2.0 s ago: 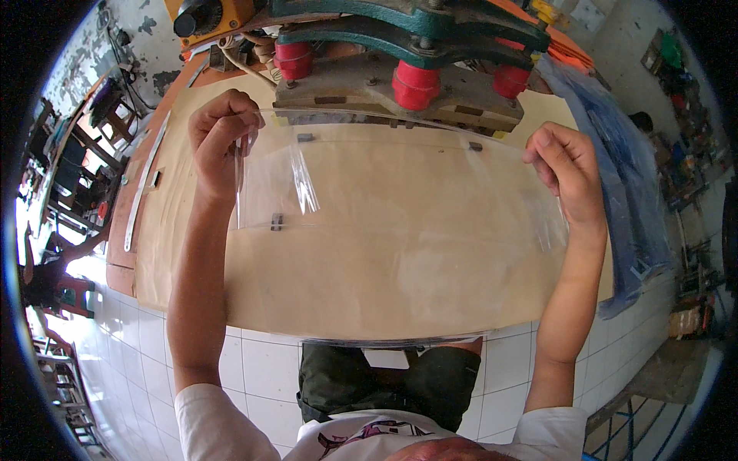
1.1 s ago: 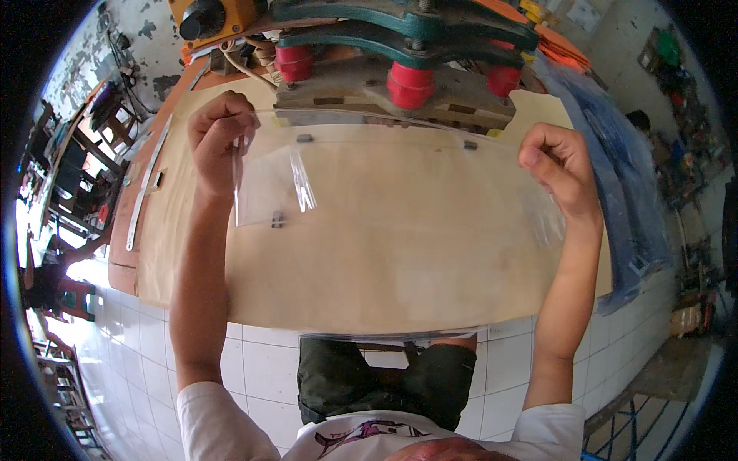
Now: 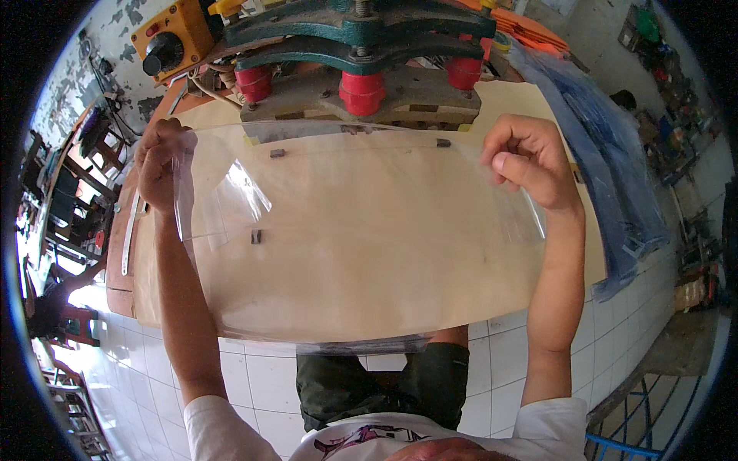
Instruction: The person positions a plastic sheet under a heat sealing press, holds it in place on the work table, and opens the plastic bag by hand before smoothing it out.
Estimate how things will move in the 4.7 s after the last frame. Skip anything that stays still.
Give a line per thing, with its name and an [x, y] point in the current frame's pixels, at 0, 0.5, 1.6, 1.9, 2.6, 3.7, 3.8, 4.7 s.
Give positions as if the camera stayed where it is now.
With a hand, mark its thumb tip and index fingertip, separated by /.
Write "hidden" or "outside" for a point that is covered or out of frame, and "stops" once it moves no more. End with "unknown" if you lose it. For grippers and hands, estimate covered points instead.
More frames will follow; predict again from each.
clear plastic bag: [357, 177] [357, 175] [374, 186] [382, 184] [387, 185] [379, 184] stops
left hand: [168, 145]/[176, 145] [170, 147]/[181, 144] [210, 147]/[225, 149] [214, 149]/[227, 151] [219, 149]/[222, 151] [217, 149]/[231, 151] stops
right hand: [495, 162]/[489, 164] [499, 154]/[499, 157] [556, 135]/[547, 135] [553, 136]/[545, 133] [553, 137]/[542, 135] [545, 138]/[536, 137] stops

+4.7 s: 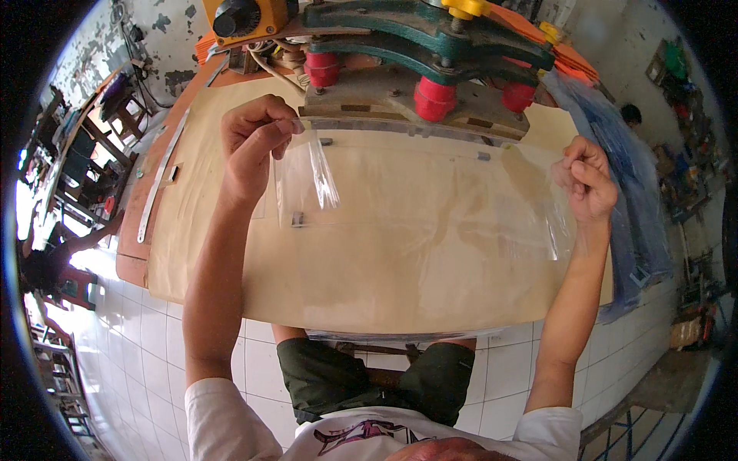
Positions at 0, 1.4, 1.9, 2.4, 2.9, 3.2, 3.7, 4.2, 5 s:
clear plastic bag: [436, 184] [447, 189] [447, 189] [447, 188] [443, 187] [445, 187] [446, 190] stops
left hand: [280, 126]/[292, 131] [324, 143]/[330, 152] [324, 146]/[330, 152] [318, 139]/[323, 145] [348, 150]/[325, 149] [354, 147]/[326, 153] [354, 154]/[323, 158] [353, 153]/[322, 158] [355, 153]/[361, 132]
right hand: [578, 167]/[570, 164] [598, 168]/[591, 167] stops

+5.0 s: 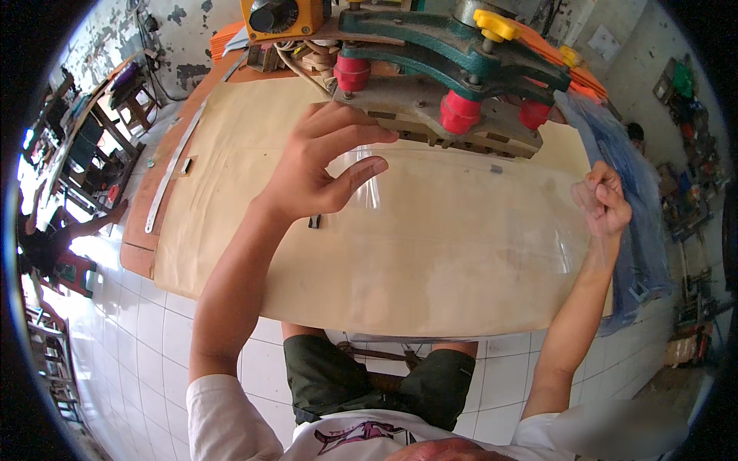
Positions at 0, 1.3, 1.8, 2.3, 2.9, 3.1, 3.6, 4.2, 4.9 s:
left hand: [380, 159]/[388, 139] [392, 172]/[377, 165] [378, 167]/[373, 162] [378, 167]/[373, 162] [386, 175]/[382, 169] [386, 173]/[384, 168] [383, 169]/[389, 153] [382, 167]/[389, 152] [381, 164]/[384, 150]

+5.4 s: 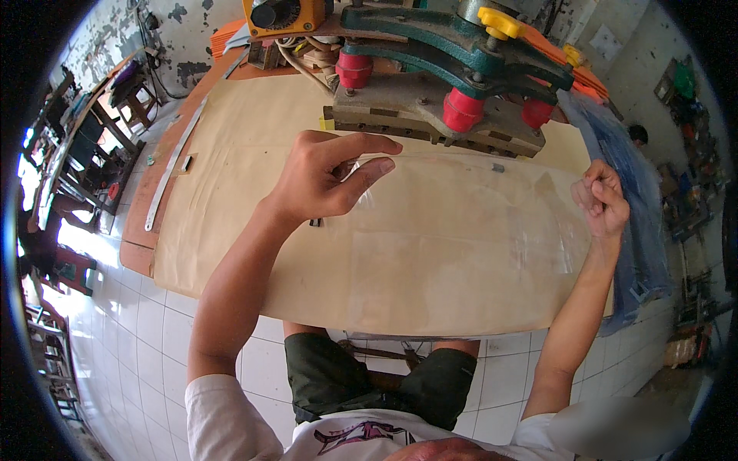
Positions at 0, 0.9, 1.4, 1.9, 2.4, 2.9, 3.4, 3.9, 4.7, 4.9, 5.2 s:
left hand: [382, 165]/[388, 149] [381, 165]/[385, 150] [382, 163]/[390, 149] [379, 163]/[368, 164] [381, 160]/[385, 149] [380, 160]/[379, 154] [379, 163]/[357, 165] [384, 158]/[370, 145] [379, 160]/[356, 161] [380, 159]/[371, 149] [380, 156]/[386, 145]

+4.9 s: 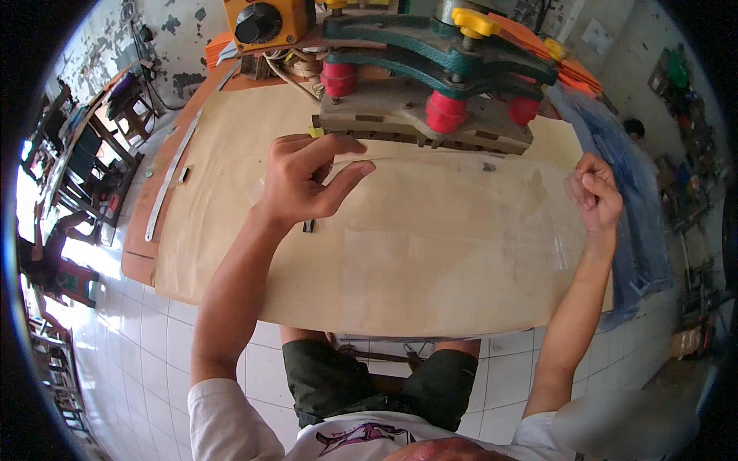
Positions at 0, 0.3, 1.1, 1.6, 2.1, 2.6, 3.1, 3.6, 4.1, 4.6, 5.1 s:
clear plastic bag: [443, 206] [441, 205] [441, 204] [440, 202] [440, 200] [438, 197] [436, 197] stops
left hand: [367, 164]/[357, 154] [366, 161]/[371, 150] [361, 161]/[359, 154] [365, 156]/[356, 153] [363, 148]/[348, 145] [360, 147]/[348, 144] [360, 148]/[346, 146] [361, 148]/[347, 146] [358, 145]/[346, 143] stops
right hand: [588, 176]/[583, 177] [587, 175]/[581, 177] [585, 175]/[579, 177] [575, 171]/[570, 176] stops

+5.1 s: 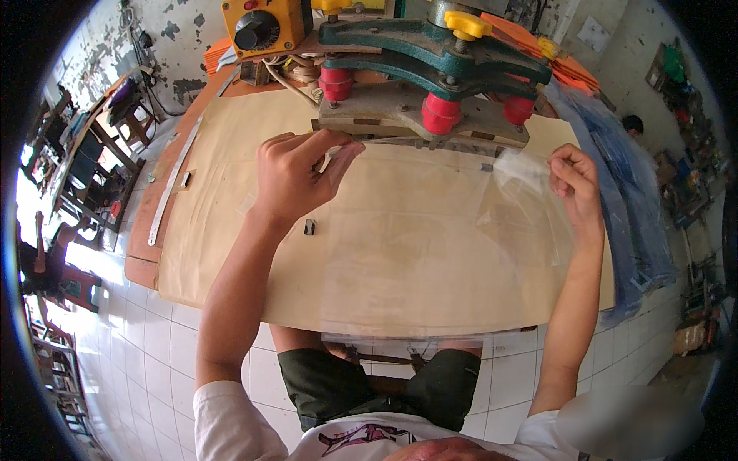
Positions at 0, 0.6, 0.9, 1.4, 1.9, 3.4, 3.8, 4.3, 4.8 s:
right hand: [555, 162]/[552, 163] [565, 163]/[565, 165] [567, 162]/[566, 166] [571, 162]/[570, 165] [554, 162]/[553, 165] [557, 161]/[554, 165] [566, 164]/[566, 167] [572, 166]/[571, 170] [574, 165]/[573, 169]

